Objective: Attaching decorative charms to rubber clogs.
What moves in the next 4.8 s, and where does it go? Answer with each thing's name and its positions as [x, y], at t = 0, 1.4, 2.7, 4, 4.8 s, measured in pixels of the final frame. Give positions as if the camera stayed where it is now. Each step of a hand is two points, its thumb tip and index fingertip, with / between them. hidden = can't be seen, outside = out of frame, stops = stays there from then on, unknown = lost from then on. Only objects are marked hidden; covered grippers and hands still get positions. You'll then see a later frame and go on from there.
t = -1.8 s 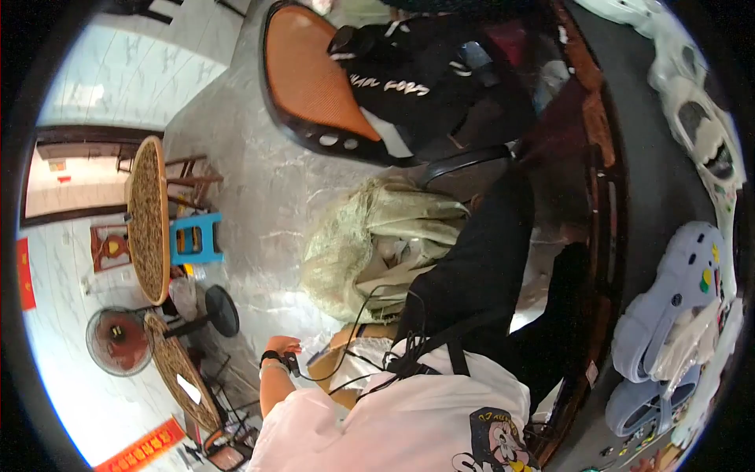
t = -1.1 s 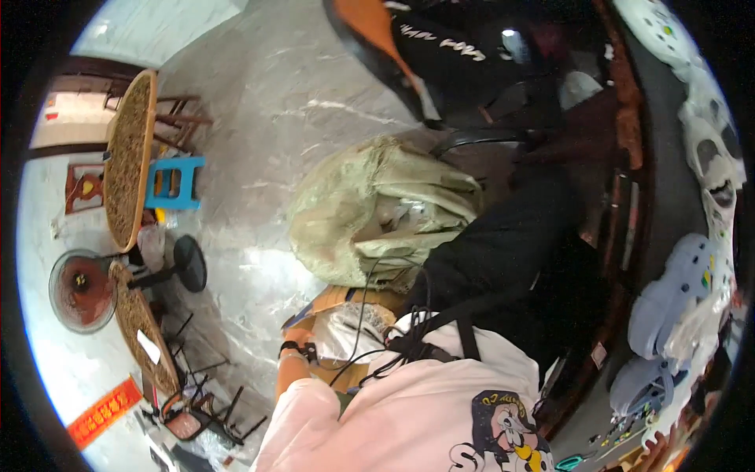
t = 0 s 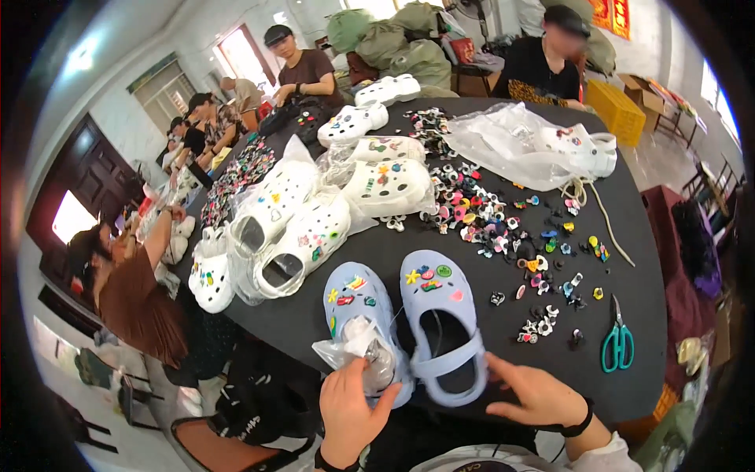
light blue clog with heel strap: [442, 324] [383, 348] [386, 354] [381, 345] [377, 347]
light blue clog stuffed with plastic: [363, 330] [350, 293] [436, 300] [455, 322] [454, 324]
pink and blue charm: [426, 273] [426, 273] [426, 273] [426, 273] [395, 393]
left hand: [396, 388]/[366, 363] [327, 358]/[297, 320] [303, 329]/[283, 302] [405, 410]/[382, 390] [403, 412]/[383, 402]
right hand: [488, 414]/[490, 355] [507, 376]/[500, 307] [510, 363]/[513, 312] [501, 388]/[508, 339] [505, 385]/[507, 342]

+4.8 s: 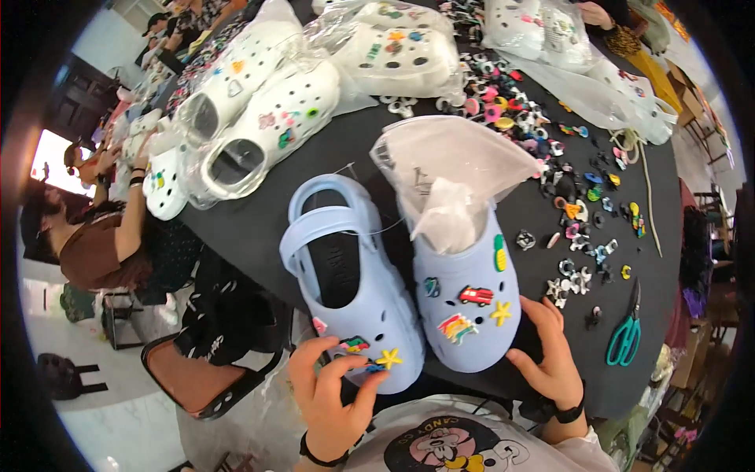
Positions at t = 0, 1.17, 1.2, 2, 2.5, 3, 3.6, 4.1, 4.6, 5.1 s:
round green charm: [340, 352] [340, 352] [340, 352] [334, 358] [341, 354] [343, 359] [340, 375] [355, 368] [377, 391] [542, 364]
pink and blue charm: [374, 368] hidden hidden [527, 287] stops
left hand: [379, 376]/[356, 365] [363, 381]/[330, 375] [359, 377]/[327, 366] [343, 366]/[318, 353] [369, 363]/[330, 343] [364, 364]/[335, 352] [344, 379]/[325, 369] [355, 369]/[338, 371] [373, 397]/[357, 380] [362, 397]/[351, 381]
right hand: [506, 357]/[521, 304] [519, 376]/[527, 360] [527, 364]/[536, 349] [527, 321]/[527, 286] [518, 353]/[519, 331] [472, 364]/[464, 346] [478, 361]/[472, 350] [485, 355]/[481, 346] [457, 401]/[450, 390] [545, 365]/[543, 345]

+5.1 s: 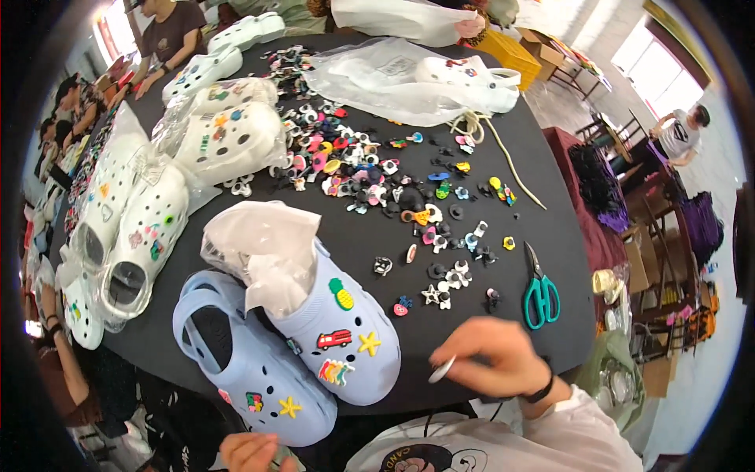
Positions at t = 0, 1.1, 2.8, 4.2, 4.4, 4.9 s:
round green charm: [441, 369] [425, 276] stops
left hand: [296, 451]/[277, 441] [283, 412]/[217, 384] unknown
right hand: [449, 368]/[433, 353] [394, 176]/[384, 161] [424, 205]/[414, 198] [387, 167]/[360, 149] [370, 167]/[336, 150] [390, 171]/[377, 178]

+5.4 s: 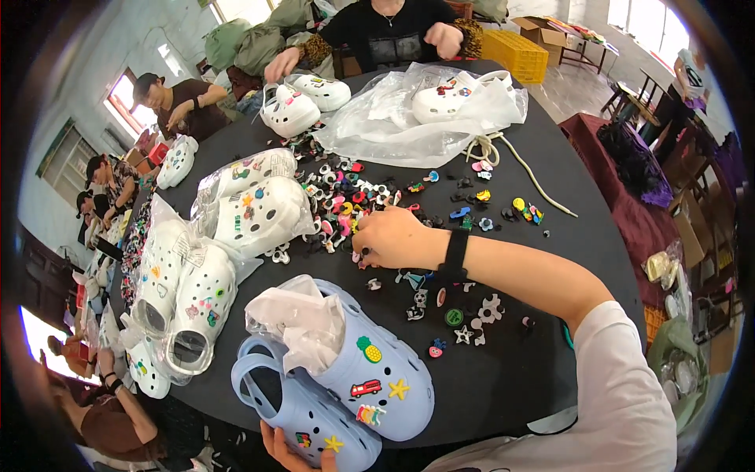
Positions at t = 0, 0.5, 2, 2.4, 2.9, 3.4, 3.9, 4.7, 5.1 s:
right hand: [367, 262]/[364, 251] [388, 185]/[385, 181] [460, 168]/[454, 165] [667, 194]/[664, 190] [592, 218]/[587, 189] [544, 230]/[536, 216] [520, 229]/[509, 205] [472, 229]/[463, 219] [464, 222]/[456, 211]

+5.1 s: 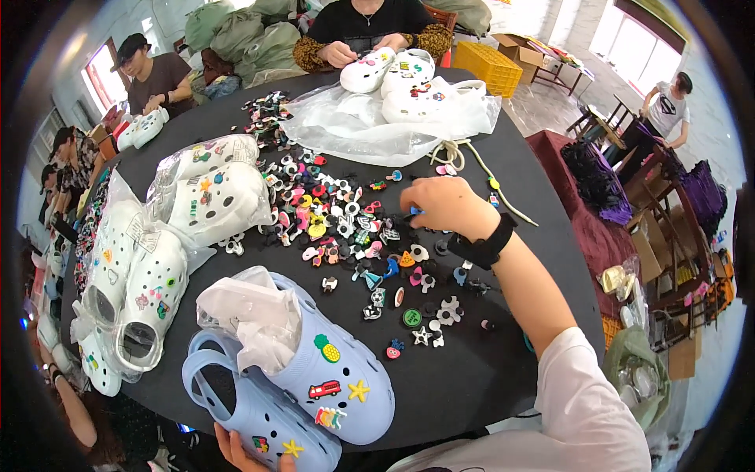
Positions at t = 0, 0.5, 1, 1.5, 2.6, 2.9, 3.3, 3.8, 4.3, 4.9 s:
right hand: [423, 224]/[415, 212] [396, 219]/[386, 220] [403, 223]/[384, 237] [376, 264]/[350, 270] [365, 269]/[351, 272] [360, 266]/[344, 268] [362, 274]/[349, 273] [398, 213]/[384, 199] [389, 212]/[367, 215] [407, 206]/[374, 197]

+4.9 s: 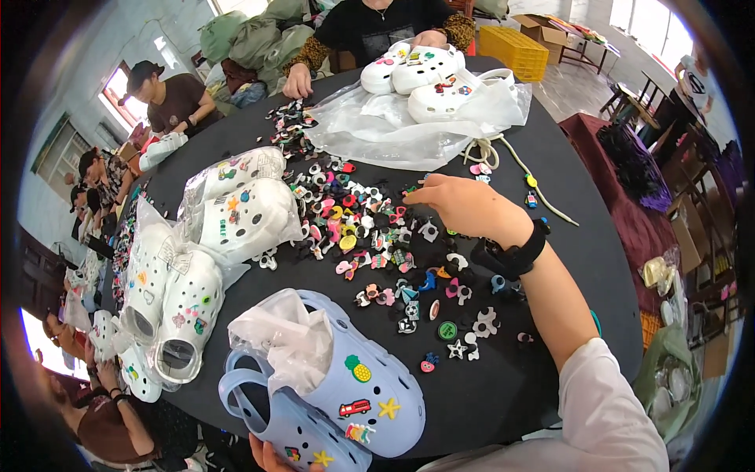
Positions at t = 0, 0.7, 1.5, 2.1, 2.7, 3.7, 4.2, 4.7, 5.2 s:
right hand: [443, 211]/[408, 203] [426, 233]/[401, 230] [419, 255]/[406, 248] [404, 299]/[386, 293] [398, 403]/[395, 382] [377, 415]/[377, 387] [391, 440]/[370, 425] [389, 446]/[380, 435] [417, 253]/[405, 224]

